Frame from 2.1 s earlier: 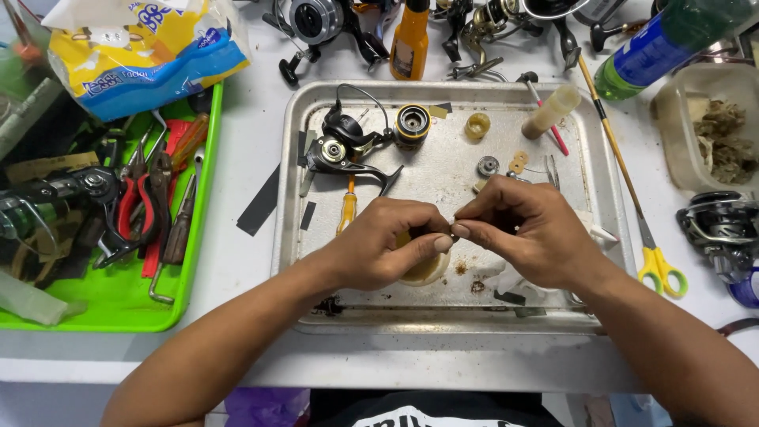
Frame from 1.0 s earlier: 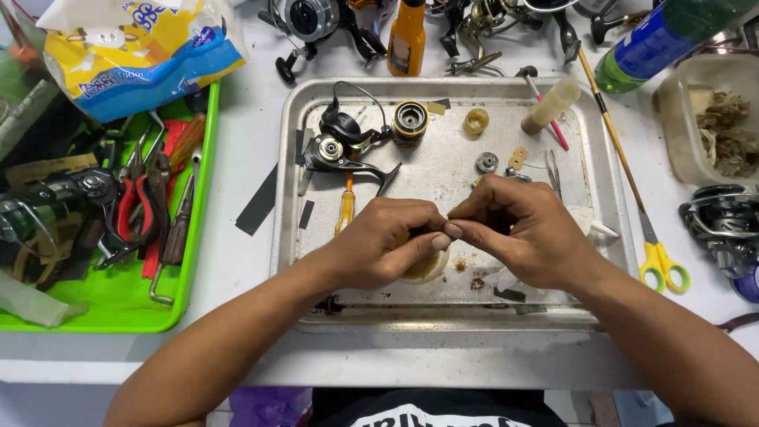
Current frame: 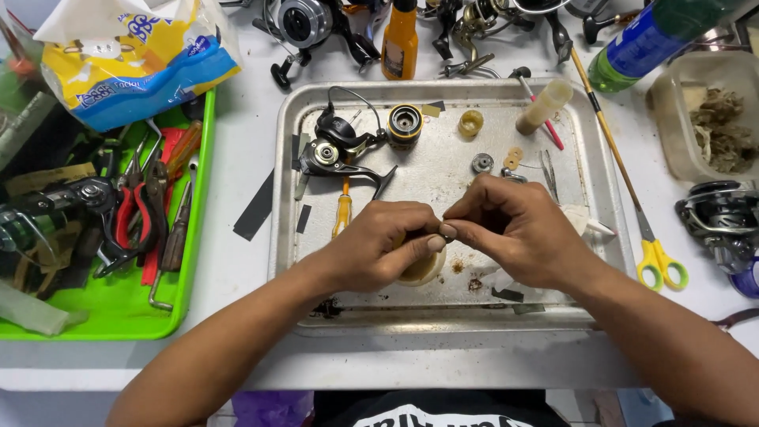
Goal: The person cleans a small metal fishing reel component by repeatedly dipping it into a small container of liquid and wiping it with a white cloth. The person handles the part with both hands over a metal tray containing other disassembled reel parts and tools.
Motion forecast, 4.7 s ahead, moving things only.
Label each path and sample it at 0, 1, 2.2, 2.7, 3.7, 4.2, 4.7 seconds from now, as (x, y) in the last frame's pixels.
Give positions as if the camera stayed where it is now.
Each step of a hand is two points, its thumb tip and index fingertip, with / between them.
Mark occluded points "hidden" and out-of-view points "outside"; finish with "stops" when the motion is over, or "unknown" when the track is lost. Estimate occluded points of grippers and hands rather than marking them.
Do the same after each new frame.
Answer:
small dark metal washer: (445, 237) (440, 223) (437, 230) (437, 221) (421, 199) stops
small olive-yellow sandpaper piece: hidden (462, 199) hidden (458, 206) (424, 216) stops
left hand: (439, 234)/(440, 247) (429, 226)/(428, 239) (433, 230)/(430, 253) (425, 220)/(425, 237) (418, 200)/(418, 208) stops
right hand: (447, 230)/(447, 220) (463, 207)/(461, 198) (448, 235)/(441, 198) (461, 207)/(456, 186) unknown

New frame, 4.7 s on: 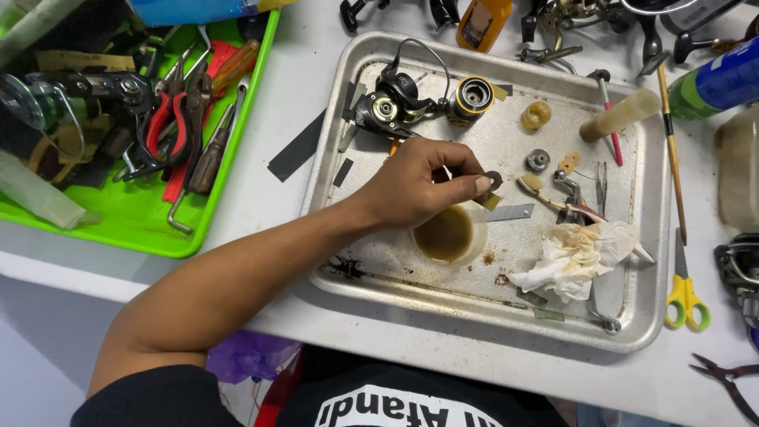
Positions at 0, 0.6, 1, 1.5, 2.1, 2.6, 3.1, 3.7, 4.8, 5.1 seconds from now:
small dark metal washer: (492, 180) (500, 185) (495, 182) (493, 205) (488, 207) (482, 198) (484, 204) stops
small olive-yellow sandpaper piece: (489, 200) (500, 206) (514, 195) (499, 203) (508, 200) hidden hidden hidden hidden hidden
left hand: (491, 181)/(486, 190) (497, 191)/(491, 205) (492, 186)/(489, 200) (488, 206)/(480, 222) (483, 201)/(467, 222) (480, 196)/(468, 216) (479, 199)/(469, 221) stops
right hand: (669, 316)/(665, 289) (491, 215)/(496, 207) (520, 195)/(517, 204) (500, 210)/(498, 214) (510, 211)/(510, 190) (490, 215)/(488, 200) (511, 216)/(486, 208) (508, 218)/(481, 212) (508, 204)/(494, 197) (501, 215)/(479, 212)

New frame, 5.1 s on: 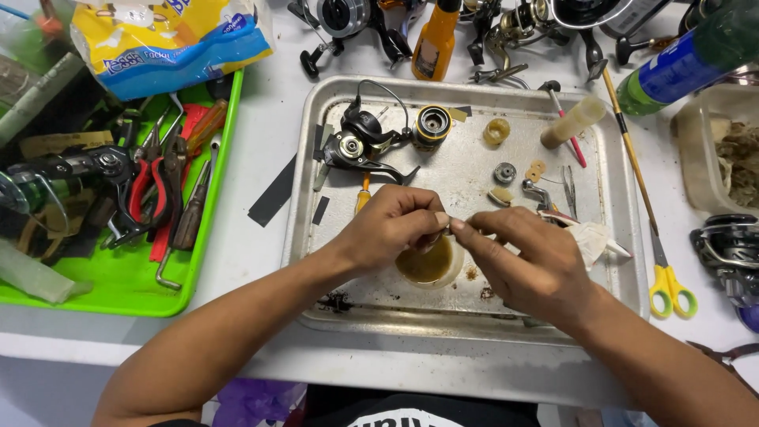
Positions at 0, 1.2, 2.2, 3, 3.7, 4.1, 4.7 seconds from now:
small dark metal washer: (448, 224) (451, 222) (450, 221) (458, 227) (467, 232) (469, 235) (473, 237)
left hand: (442, 219)/(438, 242) (444, 219)/(439, 241) (445, 218)/(440, 239) (449, 222)/(443, 246) (460, 229)/(459, 241) (463, 232)/(463, 248) (470, 231)/(470, 250)
right hand: (467, 234)/(445, 234) (473, 231)/(449, 231) (477, 223)/(452, 223) (480, 229)/(474, 201) (473, 225)/(469, 232) (474, 233)/(475, 238) (477, 236)/(480, 242)

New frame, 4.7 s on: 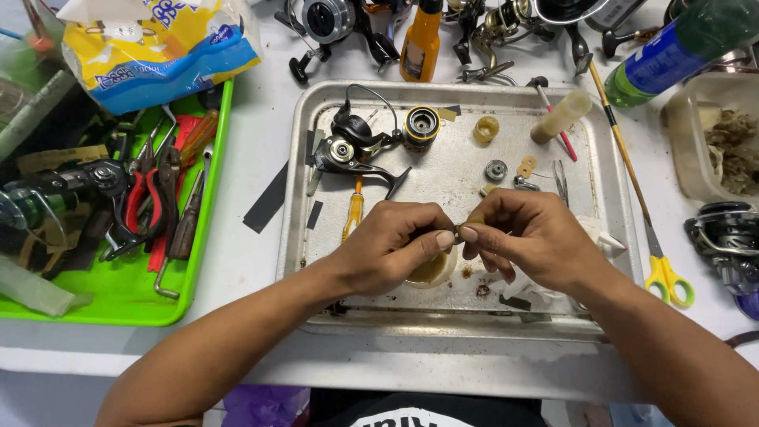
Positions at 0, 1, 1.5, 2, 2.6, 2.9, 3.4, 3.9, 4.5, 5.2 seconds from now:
small dark metal washer: (457, 235) (459, 236) (457, 235) (459, 234) (459, 231) (458, 233) (456, 231) (452, 228) (452, 239) (454, 250)
small olive-yellow sandpaper piece: (473, 223) (475, 221) (471, 218) (472, 215) (473, 210) (471, 213) (471, 217) (470, 222) (468, 236) (466, 252)
left hand: (453, 229)/(454, 247) (456, 230)/(453, 249) (456, 228)/(453, 245) (454, 228)/(452, 244) (453, 226)/(453, 242) (453, 229)/(453, 246) (448, 225)/(449, 241) (446, 224)/(445, 242) (446, 237)/(442, 256) (448, 247)/(447, 269)
right hand: (462, 234)/(466, 240) (462, 235)/(465, 244) (459, 229)/(460, 240) (459, 225)/(461, 239) (457, 222)/(459, 234) (458, 219)/(460, 235) (457, 223)/(457, 234) (456, 227)/(457, 235) (456, 249)/(459, 251) (455, 267)/(463, 269)

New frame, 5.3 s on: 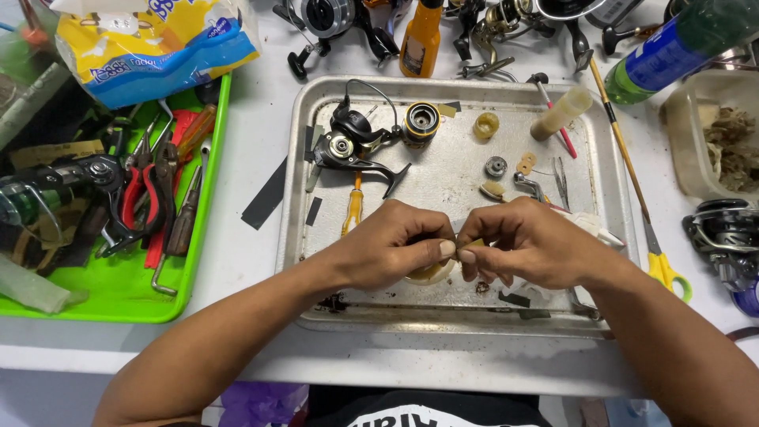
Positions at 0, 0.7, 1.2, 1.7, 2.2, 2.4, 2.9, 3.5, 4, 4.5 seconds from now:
small dark metal washer: (455, 247) (455, 245) (455, 238) (454, 236) (455, 238) (456, 240) (451, 225) (458, 237) stops
small olive-yellow sandpaper piece: (471, 246) (472, 238) hidden hidden hidden hidden hidden hidden (471, 222) (482, 227)
left hand: (449, 244)/(447, 266) (446, 245)/(445, 265) (446, 242)/(445, 260) (447, 239)/(446, 259) (447, 239)/(448, 258) (447, 238)/(449, 256) (440, 225)/(440, 243) (453, 236)/(450, 247) (450, 242)/(449, 247) (451, 242)/(451, 250)
right hand: (457, 263)/(462, 266) (462, 256)/(469, 256) (463, 247)/(473, 254) (455, 254)/(472, 261) (459, 247)/(471, 255) (459, 248)/(470, 257) (481, 217)/(490, 230) (459, 232)/(462, 244) (459, 233)/(467, 247) (461, 236)/(467, 252)

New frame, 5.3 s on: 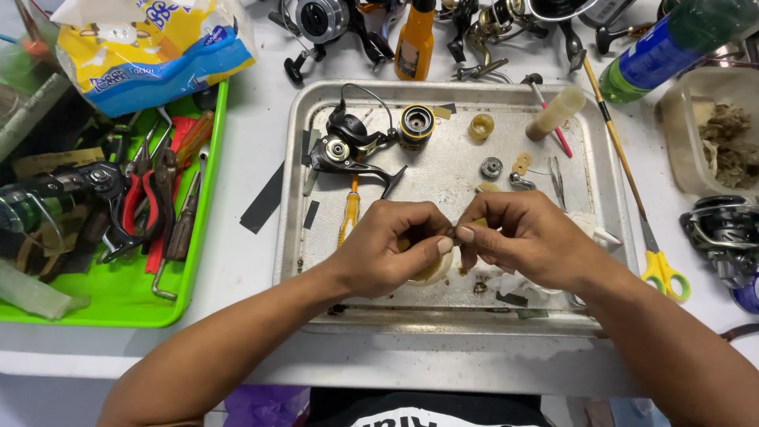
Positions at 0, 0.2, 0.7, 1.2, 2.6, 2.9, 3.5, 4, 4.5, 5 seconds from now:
left hand: (445, 243)/(445, 250) (446, 240)/(446, 248) (444, 238)/(447, 245) (446, 239)/(446, 245) (434, 239)/(429, 253) (439, 239)/(436, 259) (440, 238)/(437, 261) (435, 235)/(435, 256) (440, 230)/(442, 246) (444, 249)/(440, 252)
right hand: (455, 231)/(460, 247) (452, 230)/(456, 244) (449, 230)/(455, 245) (447, 231)/(455, 247) (452, 244)/(450, 231) (451, 250)/(455, 234) (457, 244)/(452, 200) (462, 229)/(459, 197) (452, 228)/(450, 239) (449, 236)/(458, 238)

